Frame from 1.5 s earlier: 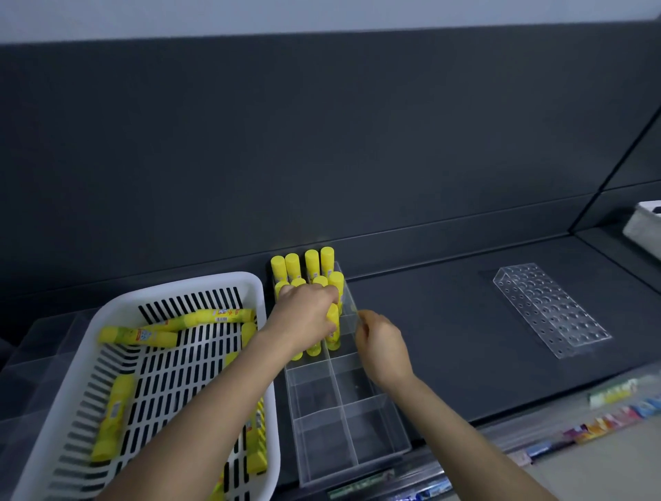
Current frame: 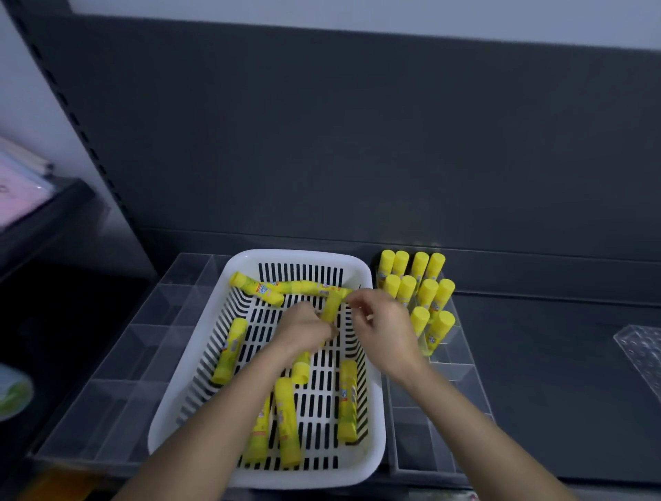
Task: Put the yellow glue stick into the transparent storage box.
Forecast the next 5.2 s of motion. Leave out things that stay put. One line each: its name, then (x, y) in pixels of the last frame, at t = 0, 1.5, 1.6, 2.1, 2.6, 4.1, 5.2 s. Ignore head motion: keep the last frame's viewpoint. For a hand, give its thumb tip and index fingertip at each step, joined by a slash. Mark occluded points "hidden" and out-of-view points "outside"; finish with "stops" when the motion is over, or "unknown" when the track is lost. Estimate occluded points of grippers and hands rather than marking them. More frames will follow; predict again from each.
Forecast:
yellow glue stick: (332, 308) (476, 319) (469, 325) (452, 335) (457, 334) stops
yellow glue stick: (302, 364) (387, 287) (389, 288) (414, 286) (435, 296) (404, 382) (404, 382)
yellow glue stick: (287, 420) (358, 365) (358, 366) (360, 373) (356, 386) (373, 342) (421, 376)
left hand: (330, 331)/(324, 329) (386, 290)/(396, 300) (388, 293)/(399, 299) (402, 306)/(409, 301) (421, 325)/(421, 314) (361, 331)/(364, 303) (353, 371)/(354, 355)
right hand: (359, 307)/(345, 297) (486, 304)/(488, 286) (483, 315)/(480, 296) (469, 322)/(457, 298) (422, 293)/(424, 285) (366, 354)/(370, 346) (419, 374)/(418, 345)

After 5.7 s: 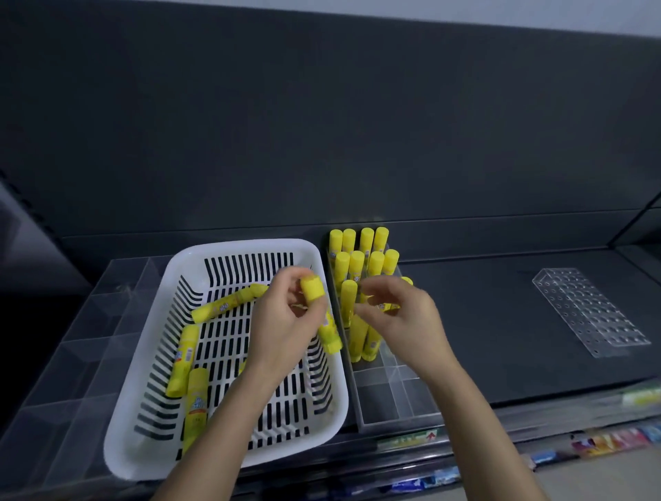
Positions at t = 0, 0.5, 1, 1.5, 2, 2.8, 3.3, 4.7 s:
yellow glue stick: (321, 314) (420, 304) (396, 333) (396, 330) stops
yellow glue stick: (261, 291) (261, 291) (261, 291) (261, 291) (264, 287) (261, 282) (394, 315) hidden
yellow glue stick: (195, 410) (195, 410) (195, 410) (195, 410) (195, 410) (220, 346) (317, 332) (366, 343)
yellow glue stick: (243, 368) (243, 368) (243, 368) (298, 362) (184, 346) (196, 322) (300, 319) (348, 334)
left hand: (325, 298)/(321, 276) (331, 315)/(325, 289) (332, 322)/(327, 299) (309, 373)/(302, 354) (188, 359)/(180, 360) (224, 331)/(229, 307) (322, 318)/(324, 314) (371, 354)/(372, 322)
right hand: (356, 304)/(358, 283) (414, 306)/(418, 280) (405, 327)/(400, 323) (348, 293)/(338, 289) (265, 316)/(256, 296) (249, 276)/(249, 285) (392, 310)/(396, 294) (375, 327)/(371, 321)

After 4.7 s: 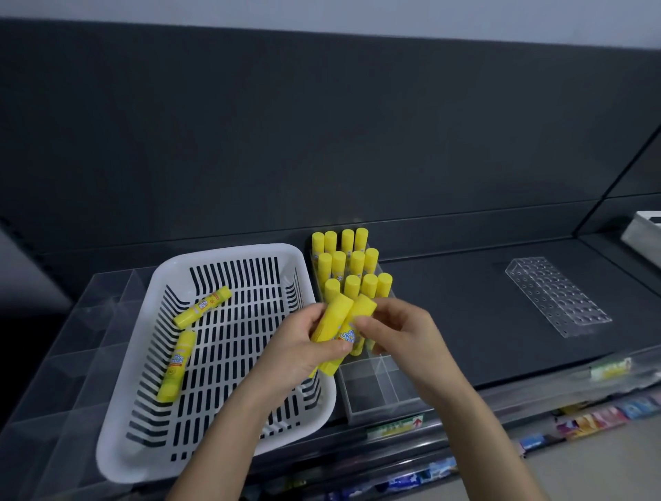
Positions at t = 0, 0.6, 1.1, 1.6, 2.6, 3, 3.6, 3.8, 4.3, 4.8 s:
yellow glue stick: (348, 334) (357, 369) (352, 377) stops
yellow glue stick: (329, 323) (308, 329) (341, 328) (400, 342) (373, 369) stops
yellow glue stick: (202, 307) (202, 307) (202, 307) (202, 307) (202, 307) (202, 307) (199, 297) (225, 263) (409, 307) (402, 362)
yellow glue stick: (177, 366) (177, 366) (177, 366) (177, 366) (180, 330) (182, 315) (140, 321) (179, 304) (320, 306) (368, 322)
left hand: (353, 343)/(353, 315) (320, 325)/(325, 327) (348, 341)/(342, 302) (349, 349)/(350, 316) (185, 355)/(192, 343) (181, 326)/(177, 328) (142, 318)/(148, 315) (173, 297)/(185, 298) (324, 300)/(339, 292) (368, 310)/(378, 306)
right hand: (355, 318)/(352, 313) (362, 366)/(358, 357) (352, 338)/(354, 313) (402, 328)/(404, 316) (293, 322)/(286, 309) (242, 302)/(235, 296) (207, 298)/(207, 299) (224, 261)/(228, 260) (406, 286)/(409, 297) (403, 363)/(397, 352)

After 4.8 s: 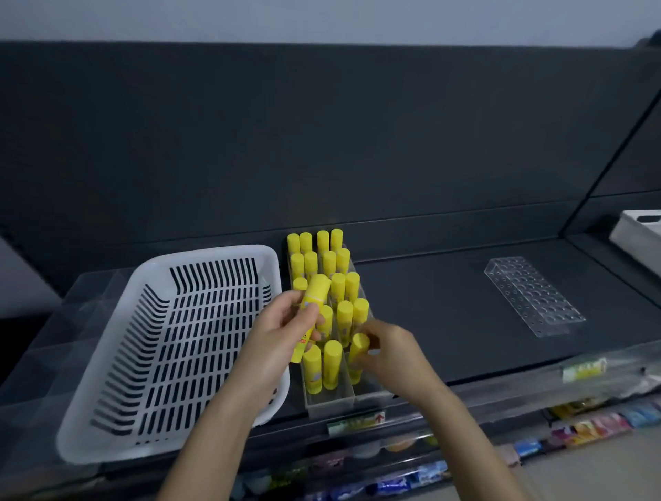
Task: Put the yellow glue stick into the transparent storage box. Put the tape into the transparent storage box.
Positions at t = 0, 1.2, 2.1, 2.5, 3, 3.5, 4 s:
white slotted basket: (186, 349) (186, 349) (186, 349) (194, 347) (172, 336) (210, 262) (502, 285)
yellow glue stick: (310, 315) (392, 334) (368, 363) (368, 363) (368, 363) hidden hidden
left hand: (315, 305)/(326, 301) (287, 341)/(287, 360) (266, 344)/(264, 331) (143, 347)/(131, 338) (81, 322)/(94, 298) (111, 244)/(127, 208) (372, 235)/(369, 186)
right hand: (360, 359)/(354, 348) (395, 323)/(397, 316) (322, 301)/(318, 290) (275, 333)/(262, 318) (272, 317)/(257, 304) (321, 245)/(323, 223) (601, 277)/(598, 252)

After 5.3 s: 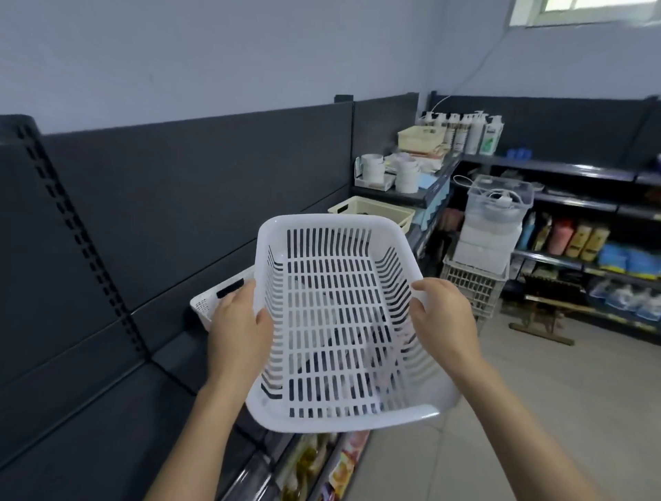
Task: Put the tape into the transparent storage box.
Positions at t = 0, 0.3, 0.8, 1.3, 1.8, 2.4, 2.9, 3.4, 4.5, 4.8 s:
white slotted basket: (339, 322) (357, 275) (349, 254) (339, 261) (338, 264) (336, 258) (336, 258) (336, 258) (336, 258) hidden
white basket of tape rolls: (215, 303) (215, 303) (215, 303) (215, 303) (215, 303) (215, 303) (280, 311) (274, 315) (232, 360) (163, 493)
left hand: (257, 306)/(261, 279) (297, 261)/(296, 250) (314, 252)/(312, 246) (315, 259)/(310, 257) (312, 258)/(305, 257) (307, 280)/(290, 271) (259, 305)/(232, 305) (244, 323)/(222, 322) (185, 424)/(197, 432) outside
right hand: (417, 295)/(414, 277) (417, 246)/(414, 235) (383, 218)/(375, 213) (361, 225)/(353, 221) (348, 228)/(341, 225) (330, 248)/(317, 246) (301, 279)/(293, 275) (304, 293)/(296, 295) (270, 312)/(263, 318) (217, 394)/(221, 410)

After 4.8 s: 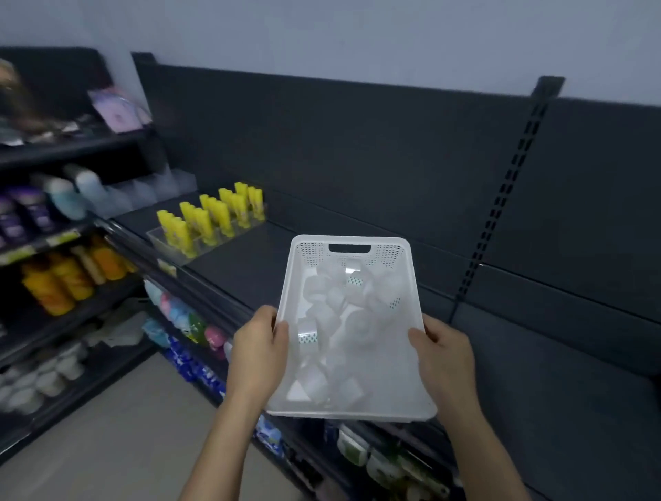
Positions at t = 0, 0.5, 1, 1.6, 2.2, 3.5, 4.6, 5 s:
white basket of tape rolls: (351, 326) (145, 309) (90, 239) (118, 191) (152, 191) (172, 202) stops
left hand: (276, 317)/(274, 333) (51, 313)/(43, 328) (14, 239)/(12, 249) (70, 176)/(70, 182) (128, 176)/(114, 176) (164, 179)/(170, 179) (163, 207)/(173, 205) (162, 170)/(173, 162)
right hand: (414, 334)/(397, 336) (189, 301)/(178, 307) (127, 226)/(117, 229) (140, 185)/(132, 186) (157, 188)/(152, 188) (174, 199)/(189, 197) (182, 173)/(194, 175) (171, 170)/(188, 167)

